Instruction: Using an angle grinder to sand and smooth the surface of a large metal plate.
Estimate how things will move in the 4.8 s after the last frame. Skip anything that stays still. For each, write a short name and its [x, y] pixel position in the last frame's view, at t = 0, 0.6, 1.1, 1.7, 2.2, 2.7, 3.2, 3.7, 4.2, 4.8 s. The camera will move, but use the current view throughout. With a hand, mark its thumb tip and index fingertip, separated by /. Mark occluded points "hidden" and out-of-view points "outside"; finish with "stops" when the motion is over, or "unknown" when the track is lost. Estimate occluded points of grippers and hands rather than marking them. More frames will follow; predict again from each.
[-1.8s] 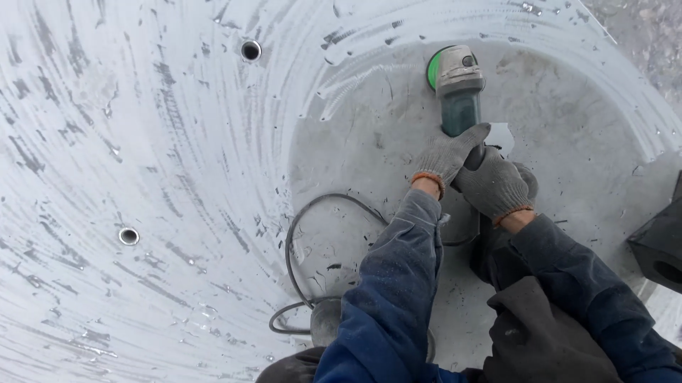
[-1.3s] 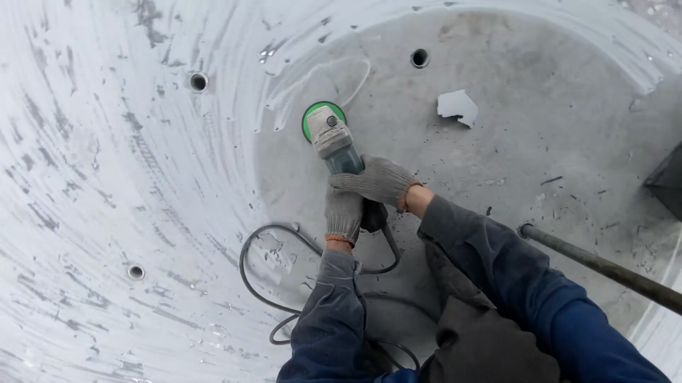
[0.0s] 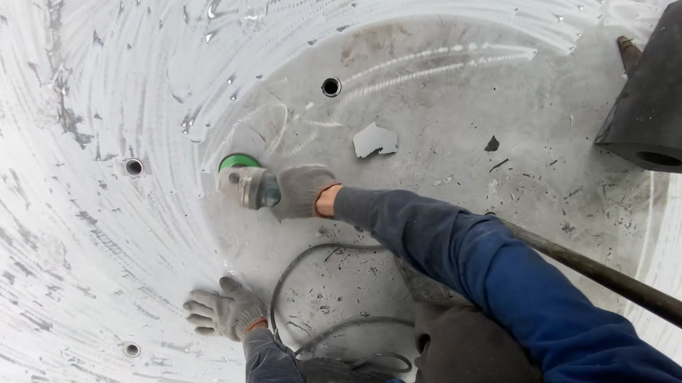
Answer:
corded angle grinder with green disc: [259, 187] [476, 66] [241, 233] [291, 138] [296, 124] [249, 275] [270, 150] [248, 177] [230, 290] [229, 277]
left hand: [220, 275]/[190, 294] [215, 295]/[191, 307] [283, 278]/[259, 266] [269, 278]/[233, 284] [226, 313]/[200, 324] [220, 315]/[200, 321] [221, 284]/[182, 327] [201, 326]/[176, 369] [193, 333]/[176, 372] [186, 340]/[171, 373]
right hand: [285, 206]/[294, 185] [421, 74]/[441, 73] [258, 240]/[265, 207] [290, 182]/[298, 156] [282, 148]/[296, 134] [265, 279]/[265, 246] [248, 174]/[257, 153] [246, 199]/[258, 175] [246, 290]/[246, 259] [248, 278]/[251, 252]

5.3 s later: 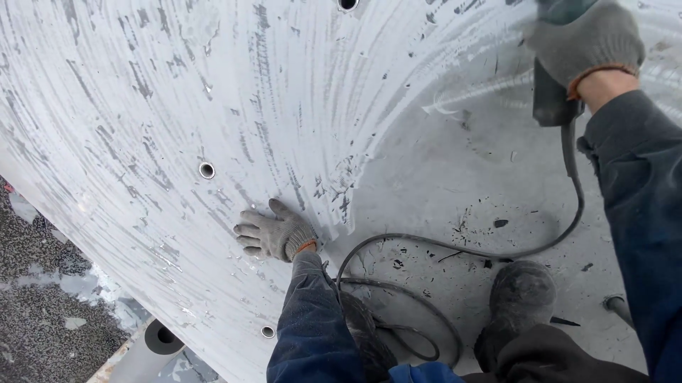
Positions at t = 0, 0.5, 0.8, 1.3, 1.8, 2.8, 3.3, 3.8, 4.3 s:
corded angle grinder with green disc: [557, 43] [414, 110] [541, 24] [474, 85] [376, 198] [468, 146] [474, 137] outside [581, 46]
right hand: [526, 39]/[554, 27] [421, 137]/[443, 125] [505, 46]/[544, 34] [467, 114]/[489, 104] [401, 207]/[413, 187] [476, 173]/[499, 158] [484, 159]/[510, 141] outside [569, 73]/[599, 77]

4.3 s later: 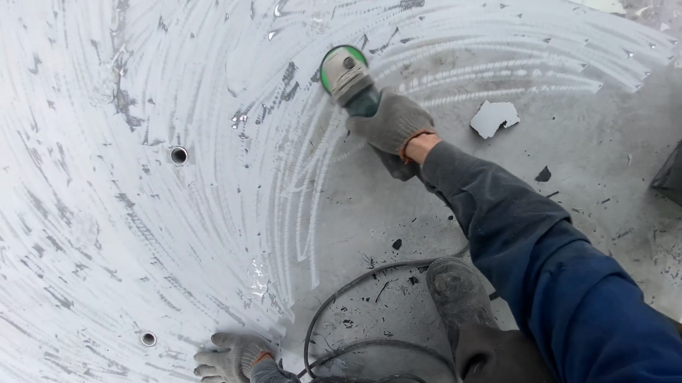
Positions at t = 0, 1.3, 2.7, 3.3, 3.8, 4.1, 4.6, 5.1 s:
corded angle grinder with green disc: [360, 98] [554, 84] [488, 63] [287, 212] [341, 122] [318, 196] [311, 229] [352, 138]
left hand: [212, 336]/[201, 358] [209, 337]/[196, 357] [209, 338]/[195, 357] [206, 336]/[193, 355] [207, 338]/[196, 354] [205, 339]/[195, 356] [215, 340]/[198, 357] [329, 333]/[293, 341]
right hand: [364, 119]/[390, 106] [525, 78]/[541, 91] [464, 71]/[486, 83] [308, 222]/[319, 195] [349, 150]/[369, 127] [336, 218]/[347, 192] [332, 243]/[344, 214] [343, 155]/[351, 136]

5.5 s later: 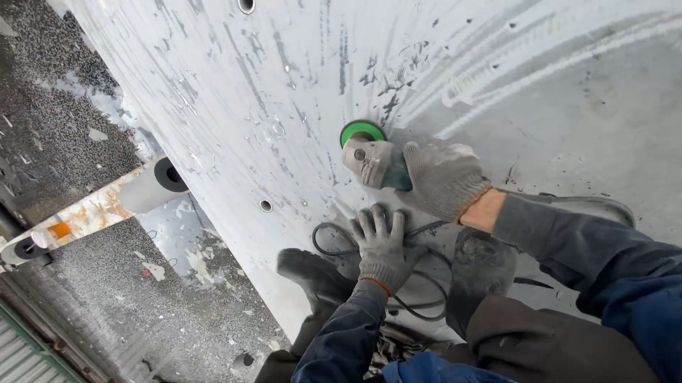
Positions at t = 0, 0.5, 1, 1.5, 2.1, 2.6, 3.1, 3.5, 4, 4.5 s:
corded angle grinder with green disc: [386, 166] [645, 45] [385, 158] [373, 199] [376, 201] [392, 166] [401, 75] [376, 136] [368, 206] [656, 81]
left hand: [427, 250]/[398, 211] [420, 275]/[414, 225] [362, 293]/[362, 257] [310, 282]/[289, 248] [316, 273]/[290, 244] [311, 263]/[275, 233] stops
right hand: [403, 186]/[424, 156] [555, 64]/[618, 38] [394, 183]/[416, 157] [385, 219]/[397, 197] [388, 215]/[405, 190] [401, 193]/[421, 162] [402, 115]/[430, 81] [389, 159]/[404, 128] [388, 215]/[396, 188] [597, 110]/[660, 106]

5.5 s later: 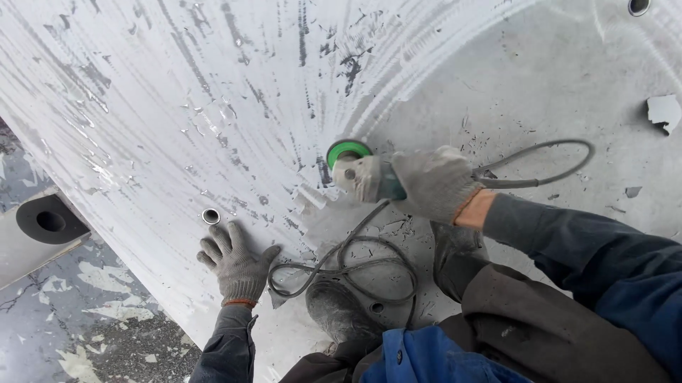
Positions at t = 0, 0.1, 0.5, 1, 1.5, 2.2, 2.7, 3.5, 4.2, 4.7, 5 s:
corded angle grinder with green disc: [376, 179] [370, 180] [464, 81] [450, 72] [352, 172] [369, 130] [491, 5] [545, 45] [543, 64] [360, 168] [549, 48]
left hand: [281, 249]/[229, 223] [280, 250]/[229, 223] [284, 247]/[236, 220] [282, 249]/[234, 222] [278, 249]/[231, 220] [276, 251]/[230, 222] [279, 250]/[233, 222] [273, 231]/[238, 210] [260, 230]/[228, 212] [399, 206]/[368, 203] [437, 181]/[414, 152]
right hand: [400, 184]/[415, 162] [394, 193]/[407, 167] [460, 112]/[498, 88] [442, 111]/[474, 89] [379, 188]/[392, 164] [394, 143]/[412, 115] [473, 48]/[508, 33] [511, 82]/[554, 76] [511, 92]/[543, 87] [382, 175]/[392, 151] [525, 66]/[548, 65]

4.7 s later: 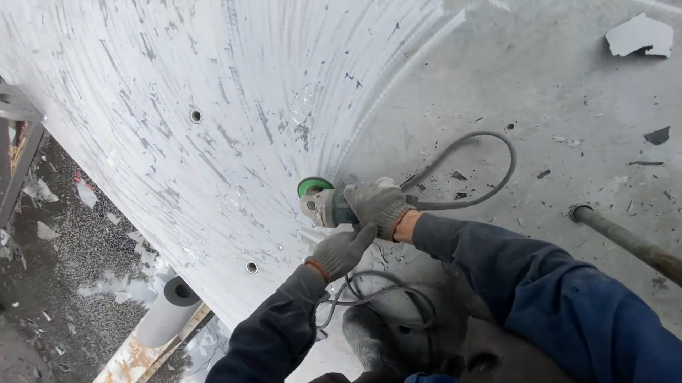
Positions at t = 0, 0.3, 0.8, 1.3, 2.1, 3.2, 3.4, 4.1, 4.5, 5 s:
corded angle grinder with green disc: [338, 206] [485, 41] [346, 169] [454, 43] [521, 6] [487, 2] [356, 143] [462, 29] outside outside
left hand: [371, 232]/[362, 233] [404, 200]/[378, 181] [436, 300]/[429, 296] [393, 230]/[404, 243] [385, 223]/[397, 243] [389, 223]/[399, 244] [385, 221]/[397, 240] [386, 223]/[398, 242] stops
right hand: [362, 207]/[362, 184] [467, 67]/[496, 54] [366, 181]/[378, 166] [443, 75]/[475, 53] [502, 42]/[537, 31] [472, 43]/[511, 16] [382, 157]/[389, 135] [459, 67]/[490, 43] [519, 0]/outside outside

